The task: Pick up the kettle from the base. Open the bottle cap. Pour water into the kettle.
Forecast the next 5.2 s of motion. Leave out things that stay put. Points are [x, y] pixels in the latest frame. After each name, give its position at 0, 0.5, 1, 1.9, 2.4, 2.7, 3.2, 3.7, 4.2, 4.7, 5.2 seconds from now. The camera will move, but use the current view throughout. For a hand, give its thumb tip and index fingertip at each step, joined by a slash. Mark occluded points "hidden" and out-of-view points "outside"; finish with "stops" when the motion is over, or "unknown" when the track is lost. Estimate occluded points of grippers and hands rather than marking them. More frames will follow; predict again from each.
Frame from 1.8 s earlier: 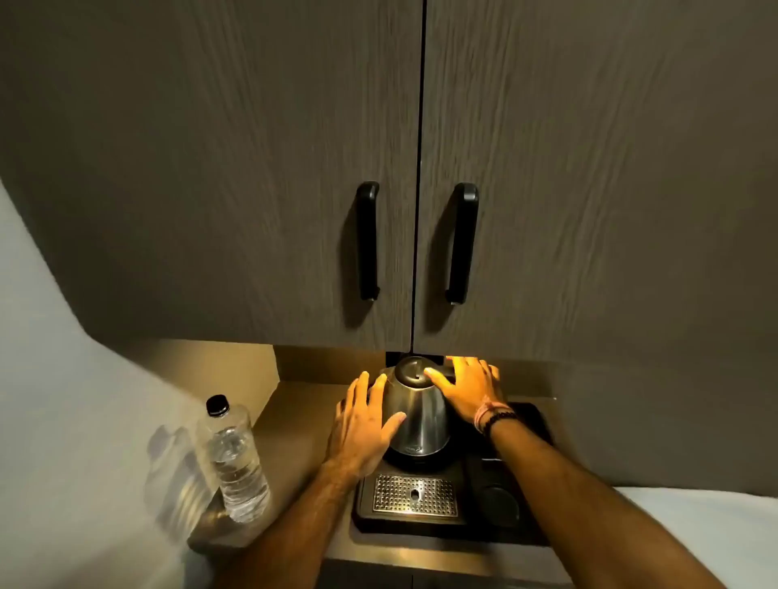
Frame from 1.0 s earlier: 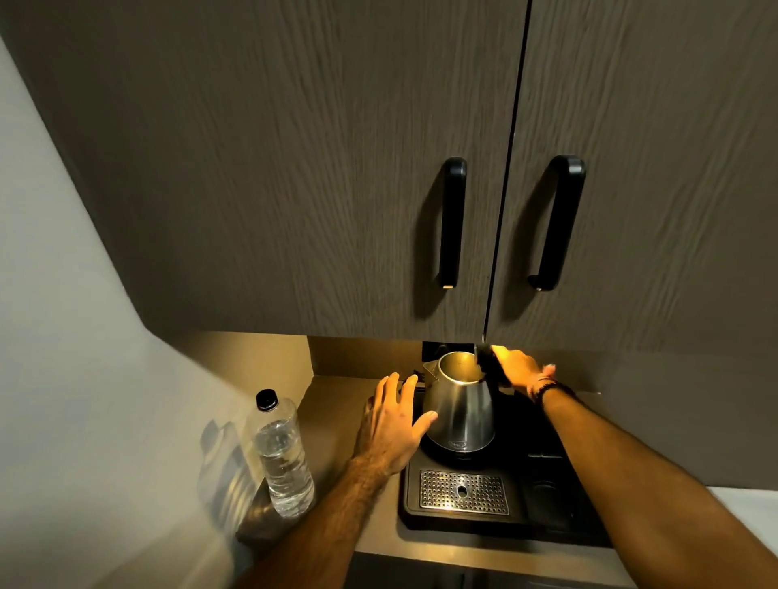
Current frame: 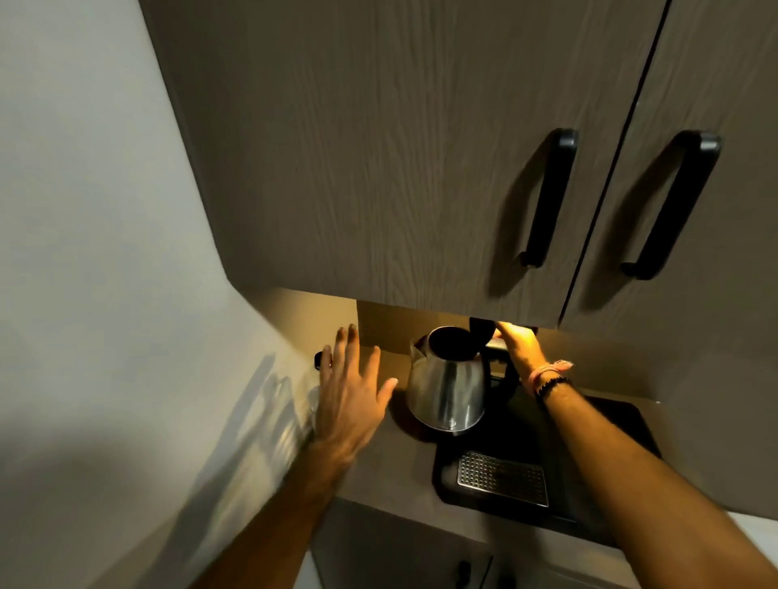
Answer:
stainless steel electric kettle: [447, 383] [383, 405] [385, 409] [388, 409] stops
clear plastic water bottle: [331, 416] [331, 416] [331, 416] [331, 416] [329, 409] [328, 409] [331, 419] [318, 432] [320, 427] [321, 432] [321, 437]
black bottle cap: [319, 361] [326, 360] [322, 359] [394, 482] stops
left hand: [392, 381]/[372, 348] [328, 365]/[323, 352] [334, 361]/[315, 346] [399, 490]/[395, 474] [352, 414]/[295, 402] [360, 407]/[314, 389] [361, 414]/[335, 377] [349, 431]/[337, 390] [350, 428]/[335, 389] [350, 433]/[335, 392] [356, 436]/[337, 396]
right hand: [495, 327]/[488, 333] [414, 341]/[418, 371] [421, 351]/[411, 369] [418, 351]/[416, 357] [421, 351]/[417, 359] stops

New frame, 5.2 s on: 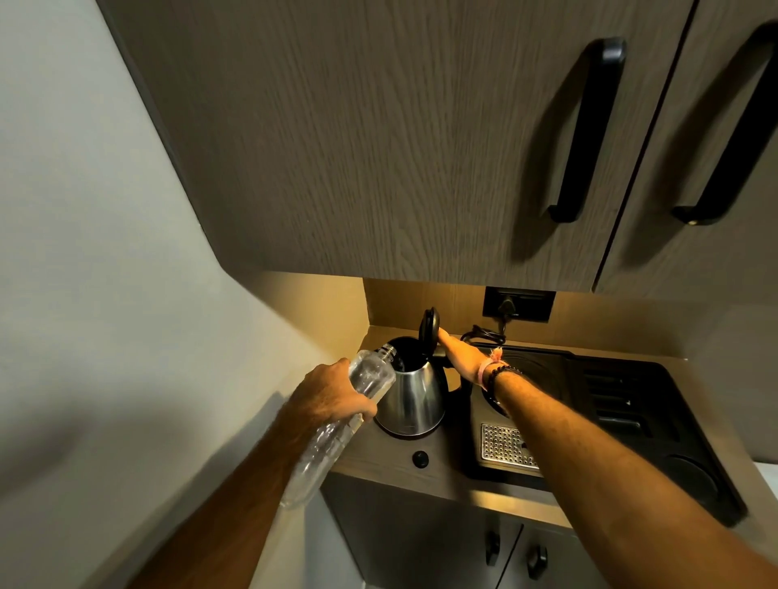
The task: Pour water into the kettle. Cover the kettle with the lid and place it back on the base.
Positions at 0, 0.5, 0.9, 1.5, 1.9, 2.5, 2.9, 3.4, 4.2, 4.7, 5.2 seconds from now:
stainless steel electric kettle: [411, 390] [407, 389] [407, 388] [407, 389] [408, 388] [407, 389] [406, 389] [411, 389] [414, 389] [416, 388] [424, 374]
clear plastic water bottle: [339, 421] [345, 402] [339, 398] stops
black bottle cap: [421, 459] [421, 459] [421, 459] [421, 459] [422, 456] [330, 344] stops
left hand: [375, 418]/[352, 378] [373, 391]/[330, 362] [368, 387]/[317, 370] [416, 452]/[407, 443] [422, 457]/[420, 451] [338, 343]/[328, 333] [341, 343]/[330, 334] [381, 335]/[368, 308] [431, 372]/[392, 338] [423, 346]/[372, 335] [402, 332]/[394, 350]
right hand: [435, 322]/[432, 338] [432, 321]/[431, 339] [433, 321]/[433, 341] [433, 322]/[433, 342] [434, 324]/[432, 341] [434, 322]/[435, 339] [435, 322]/[434, 337] [410, 335]/[438, 351] [430, 345]/[442, 354] [431, 365]/[440, 350] [448, 353]/[452, 338]

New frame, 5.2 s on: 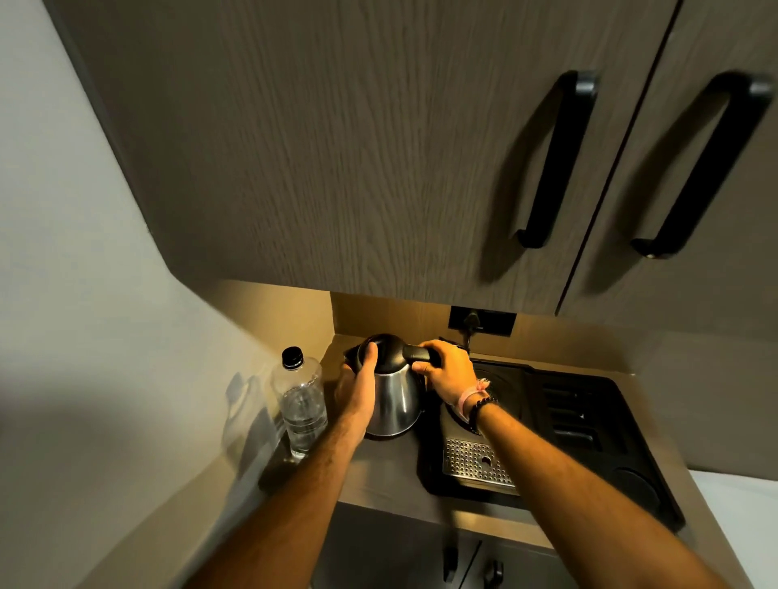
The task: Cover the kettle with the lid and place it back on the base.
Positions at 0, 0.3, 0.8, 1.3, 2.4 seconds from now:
stainless steel electric kettle: [389, 387] [435, 364] [494, 372] stops
left hand: [368, 344]/[359, 362] [417, 318]/[411, 337] [479, 328]/[470, 343] [486, 335]/[473, 348] [472, 378]/[434, 341]
right hand: [414, 366]/[418, 352] [468, 341]/[470, 327] [536, 354]/[534, 339] [536, 355]/[534, 340] [567, 384]/[561, 340]

